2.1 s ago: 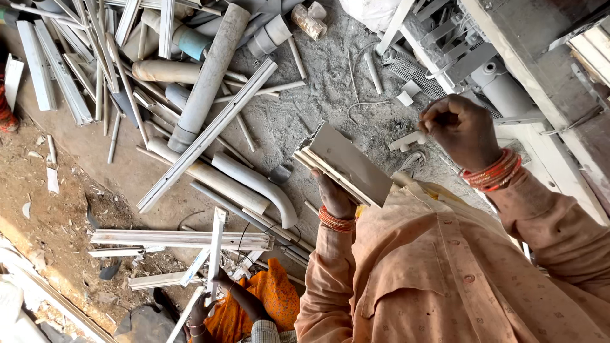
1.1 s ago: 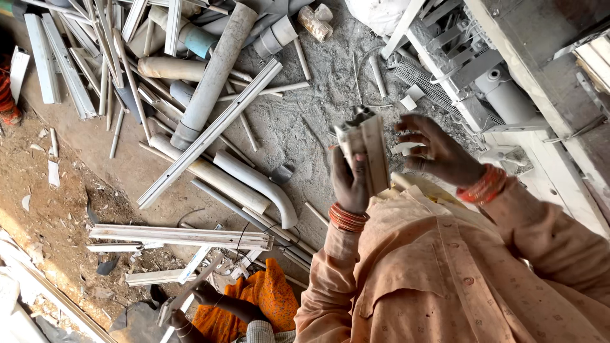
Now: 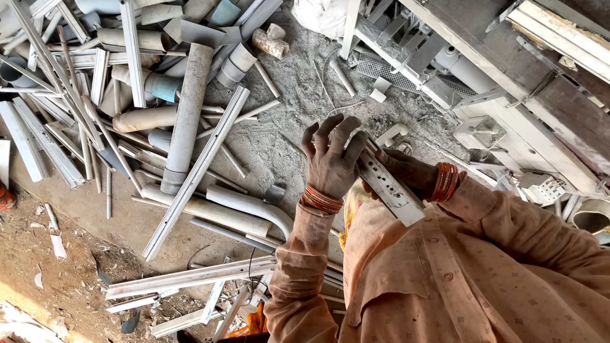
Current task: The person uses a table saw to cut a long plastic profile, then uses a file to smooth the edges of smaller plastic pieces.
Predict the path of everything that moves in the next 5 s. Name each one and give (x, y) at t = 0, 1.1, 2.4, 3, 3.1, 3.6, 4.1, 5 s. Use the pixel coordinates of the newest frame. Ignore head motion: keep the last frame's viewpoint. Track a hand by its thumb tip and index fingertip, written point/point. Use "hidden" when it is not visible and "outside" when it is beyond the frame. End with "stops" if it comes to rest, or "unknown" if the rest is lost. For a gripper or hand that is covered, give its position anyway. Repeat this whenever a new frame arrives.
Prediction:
short white plastic profile piece: (387, 183) (326, 158) stops
long white plastic profile: (566, 42) (566, 42) (566, 42) (566, 42) (566, 42) (566, 42) outside outside
left hand: (360, 147)/(363, 136) (352, 202)/(354, 189) (400, 264)/(400, 255) (361, 232)/(362, 223) (348, 225)/(349, 215) (389, 199)/(386, 177) (321, 116)/(311, 95) (448, 124)/(431, 121)
right hand: (383, 155)/(365, 167) (379, 232)/(385, 207) (554, 339)/(552, 341) (543, 256)/(540, 253) (572, 271)/(569, 272) (499, 220)/(516, 203) outside outside

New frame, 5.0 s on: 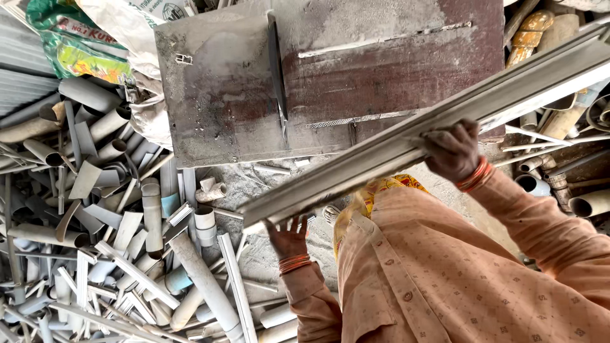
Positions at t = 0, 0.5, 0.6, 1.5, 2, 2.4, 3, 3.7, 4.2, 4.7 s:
long white plastic profile: (415, 141) (336, 162) (324, 161) (286, 133) (274, 122) (272, 125) (273, 118) stops
left hand: (267, 221)/(270, 213) (228, 211)/(239, 201) (217, 198)/(228, 193) (246, 160)/(227, 127) (228, 142)/(215, 112) (227, 140)/(213, 110) (227, 137)/(214, 108) (224, 135)/(213, 106) stops
right hand: (416, 138)/(410, 136) (332, 164)/(332, 149) (315, 157)/(317, 146) (327, 132)/(326, 99) (315, 123)/(314, 93) (310, 121)/(306, 90) (309, 122)/(307, 87) (307, 122)/(312, 87) stops

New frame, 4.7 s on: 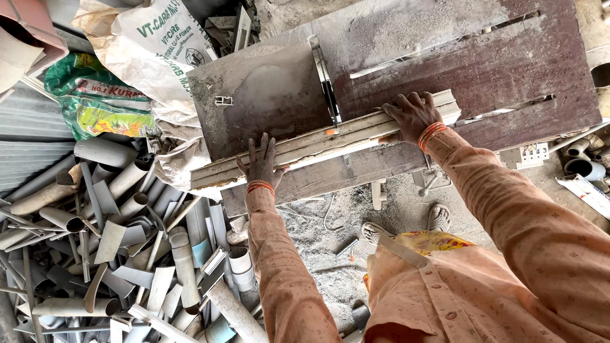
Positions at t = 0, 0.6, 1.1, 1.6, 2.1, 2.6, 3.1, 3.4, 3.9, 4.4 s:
left hand: (288, 168)/(275, 138) (288, 167)/(273, 136) (286, 155)/(273, 129) (315, 156)/(290, 130) (313, 156)/(291, 129) (311, 155)/(291, 128) stops

